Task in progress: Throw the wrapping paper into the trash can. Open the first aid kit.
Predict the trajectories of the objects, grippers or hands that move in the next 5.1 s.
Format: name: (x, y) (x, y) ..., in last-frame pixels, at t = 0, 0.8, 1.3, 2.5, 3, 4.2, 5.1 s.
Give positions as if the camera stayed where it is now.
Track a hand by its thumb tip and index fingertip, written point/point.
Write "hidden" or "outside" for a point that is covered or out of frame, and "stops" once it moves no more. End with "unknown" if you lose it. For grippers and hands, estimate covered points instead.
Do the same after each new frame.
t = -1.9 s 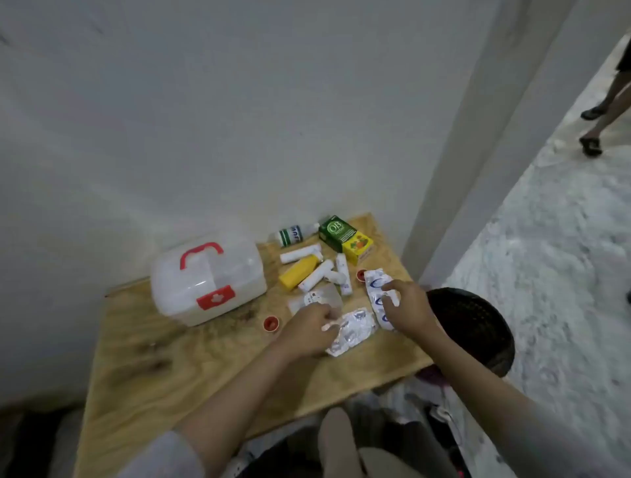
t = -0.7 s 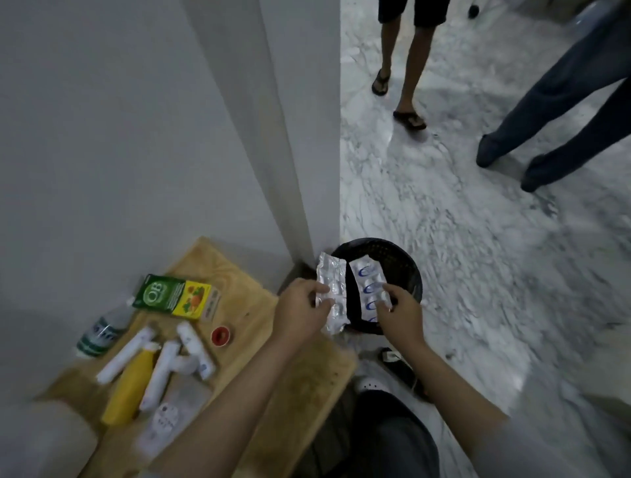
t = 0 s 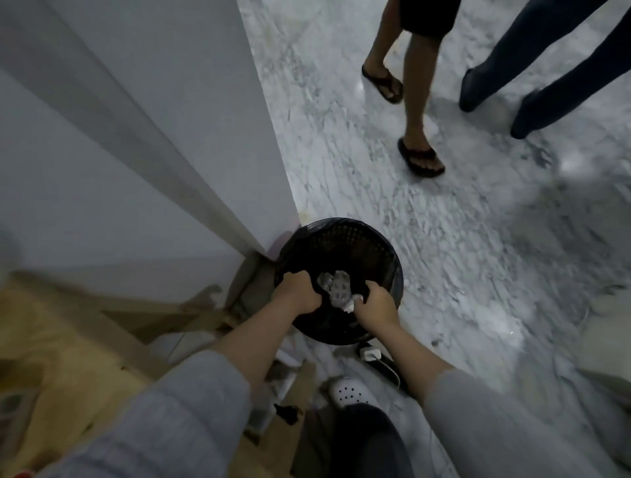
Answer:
right hand: (356, 295)/(367, 280) outside outside outside unknown

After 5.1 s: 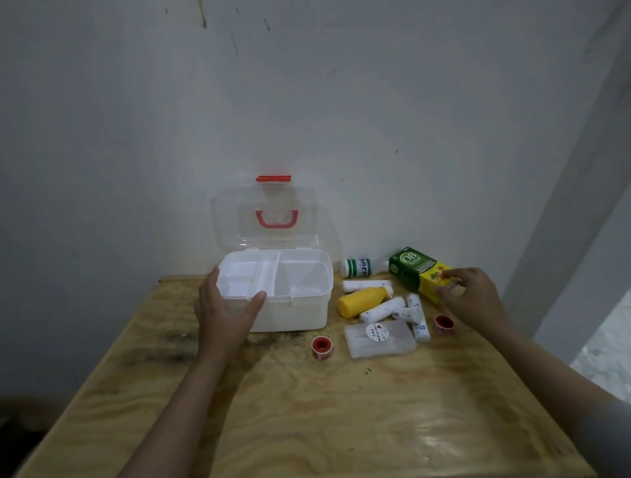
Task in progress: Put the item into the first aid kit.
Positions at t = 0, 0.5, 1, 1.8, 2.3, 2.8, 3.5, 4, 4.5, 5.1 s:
green and yellow medicine box: (424, 273) (345, 244) (295, 277) (290, 283) stops
yellow bottle with white cap: (364, 301) (364, 301) (364, 301) (364, 301) (364, 301) (360, 291) (303, 270) (285, 284) stops
left hand: (262, 293)/(217, 266) (263, 287)/(221, 256) (263, 285)/(232, 256) stops
right hand: (440, 289)/(443, 277) (371, 242)/(370, 227) (309, 274)/(316, 268) (296, 265)/(298, 252) (389, 291)/(379, 283) (383, 284)/(378, 275) (318, 254)/(311, 241) (286, 280)/(279, 267) (396, 292)/(385, 281) (380, 307)/(378, 297)

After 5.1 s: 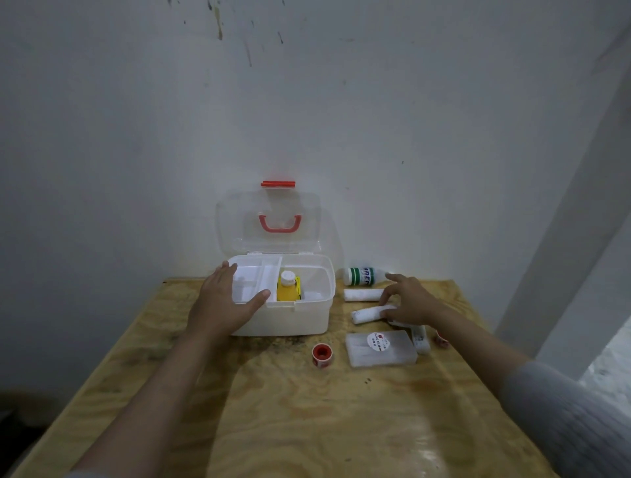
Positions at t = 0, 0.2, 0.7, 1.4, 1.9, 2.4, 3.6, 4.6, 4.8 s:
long white gauze roll: (366, 295) (366, 295) (363, 298) (340, 241) (316, 266) (321, 277) stops
long white gauze roll: (373, 314) (369, 313) (366, 314) (344, 259) (313, 277) (315, 279) (308, 277) stops
white bottle with green label: (365, 276) (365, 276) (365, 276) (365, 276) (365, 276) (365, 276) (365, 276) (371, 249) (343, 236)
right hand: (381, 316)/(380, 306) (375, 314)/(376, 306) (377, 320)/(372, 306) (358, 262)/(356, 251) (332, 273)/(315, 254) (323, 278)/(310, 265) (391, 280)/(383, 267) (391, 235)/(384, 225) (368, 221)/(362, 207)

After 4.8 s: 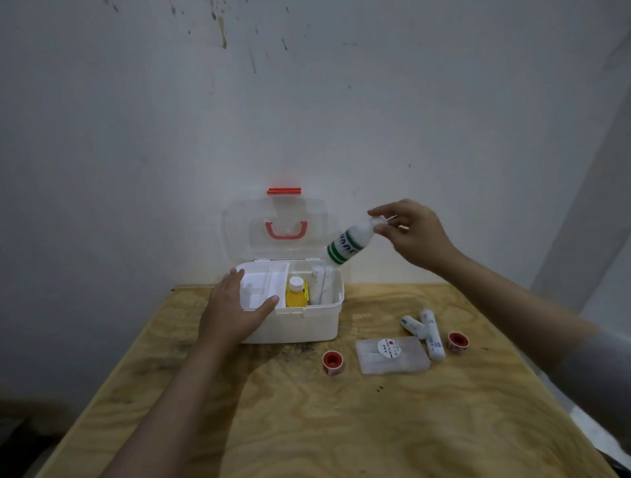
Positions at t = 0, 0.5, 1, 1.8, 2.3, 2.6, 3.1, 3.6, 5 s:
white bottle with green label: (351, 242) (329, 288) (318, 288) stops
long white gauze roll with blue print: (433, 335) (433, 335) (433, 335) (432, 334) (405, 287) (284, 264) (273, 280) (275, 288) (275, 288)
clear flat case with round sticker: (392, 355) (392, 355) (392, 355) (392, 355) (392, 355) (392, 355) (392, 355) (392, 355) (364, 251)
left hand: (275, 297)/(241, 268) (274, 297)/(241, 269) (274, 297)/(241, 269) (276, 297)/(243, 270) (276, 297)/(243, 270) (272, 292)/(244, 267) (254, 301)/(236, 265) stops
right hand: (376, 226)/(370, 212) (333, 276)/(326, 268) (395, 282)/(384, 273) (433, 342)/(441, 345) (413, 304)/(414, 304) (290, 268)/(291, 268) (265, 292)/(276, 300) (355, 332)/(353, 315) (380, 257)/(385, 236)

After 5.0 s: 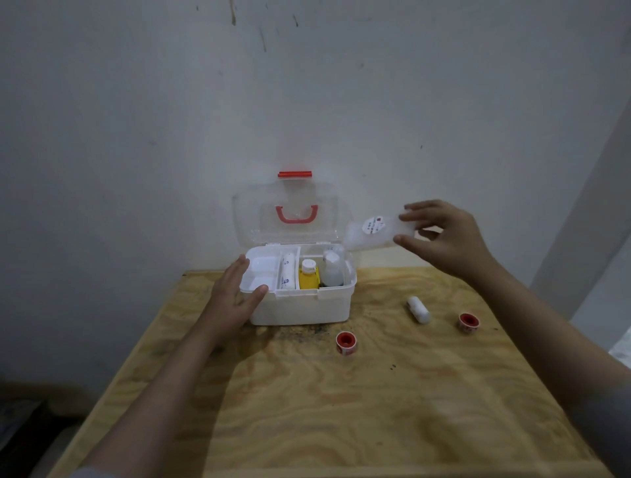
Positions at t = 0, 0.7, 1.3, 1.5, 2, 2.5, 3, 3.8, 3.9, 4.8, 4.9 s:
clear flat case with round sticker: (380, 232) (320, 251) (318, 257) (317, 256) (317, 256) (317, 256) hidden hidden hidden hidden hidden
short white gauze roll: (418, 309) (418, 309) (418, 309) (418, 309) (418, 309) (412, 300) (304, 253) (259, 282) stops
red and white tape roll: (468, 322) hidden hidden hidden hidden hidden hidden hidden hidden (432, 330) (411, 333)
right hand: (395, 238)/(400, 218) (323, 251)/(327, 237) (321, 243)/(315, 246) (338, 234)/(331, 237) (427, 297)/(427, 292) (406, 295)/(414, 300) (312, 256)/(307, 247) (310, 272)/(304, 263) (344, 287)/(340, 278) (423, 333)/(419, 320) (401, 338)/(396, 322)

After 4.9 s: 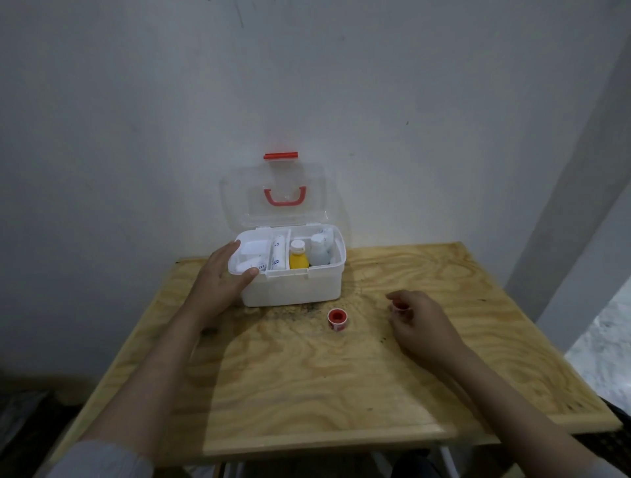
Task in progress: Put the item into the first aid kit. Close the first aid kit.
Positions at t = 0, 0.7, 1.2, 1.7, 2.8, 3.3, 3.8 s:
first aid kit with clear lid and red handle: (288, 247) (288, 247) (288, 247) (288, 247) (288, 260) (284, 265) (285, 264)
red and white tape roll: (400, 306) (345, 301) (275, 219) hidden (257, 239) stops
red and white tape roll: (337, 318) (331, 309) (256, 225) (243, 246) stops
left hand: (255, 267)/(239, 240) (255, 268)/(239, 241) (258, 266)/(237, 237) (257, 267)/(236, 235) (259, 267)/(221, 221) (258, 268)/(250, 243) (259, 266)/(250, 242)
right hand: (391, 312)/(386, 298) (334, 318)/(332, 311) (259, 228)/(259, 222) (248, 244)/(246, 239) (298, 234)/(302, 221) (293, 262)/(303, 260) (293, 273)/(301, 250)

